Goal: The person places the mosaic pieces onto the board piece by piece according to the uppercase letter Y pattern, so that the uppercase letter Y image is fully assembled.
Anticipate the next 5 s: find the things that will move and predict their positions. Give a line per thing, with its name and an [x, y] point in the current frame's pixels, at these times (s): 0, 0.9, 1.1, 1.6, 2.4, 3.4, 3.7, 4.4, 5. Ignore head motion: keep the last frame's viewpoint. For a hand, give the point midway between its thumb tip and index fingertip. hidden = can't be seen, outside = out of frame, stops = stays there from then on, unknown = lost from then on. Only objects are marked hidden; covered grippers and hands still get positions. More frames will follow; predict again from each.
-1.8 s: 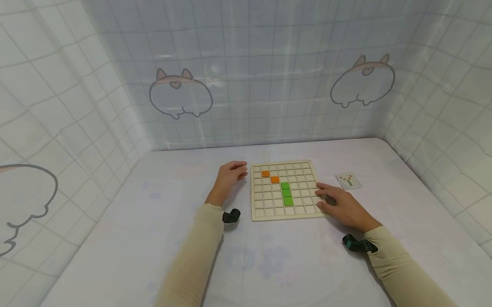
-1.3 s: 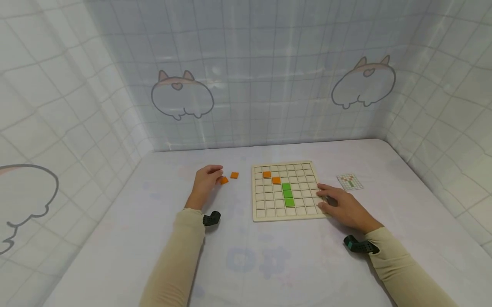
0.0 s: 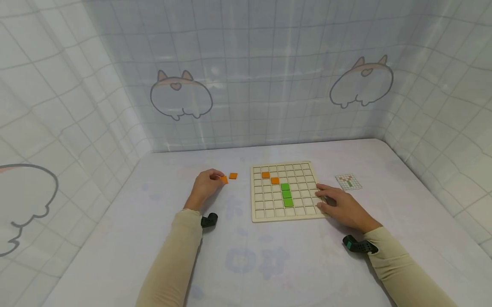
orange square mosaic tile: [224, 179] [257, 171] [264, 172] [279, 174] [289, 173] [292, 178] stops
left hand: [216, 180] [251, 172] [259, 174] [273, 174] [281, 172] [286, 176] [286, 177] [267, 166] [228, 164]

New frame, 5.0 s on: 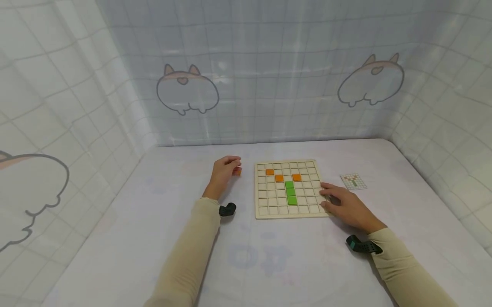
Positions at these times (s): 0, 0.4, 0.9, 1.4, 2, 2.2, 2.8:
orange square mosaic tile: [238, 171] [238, 171] [238, 172] [237, 172] [238, 171] [238, 167] [260, 165]
left hand: [233, 160] [225, 166] [229, 172] [230, 173] [230, 171] [230, 167] [253, 163]

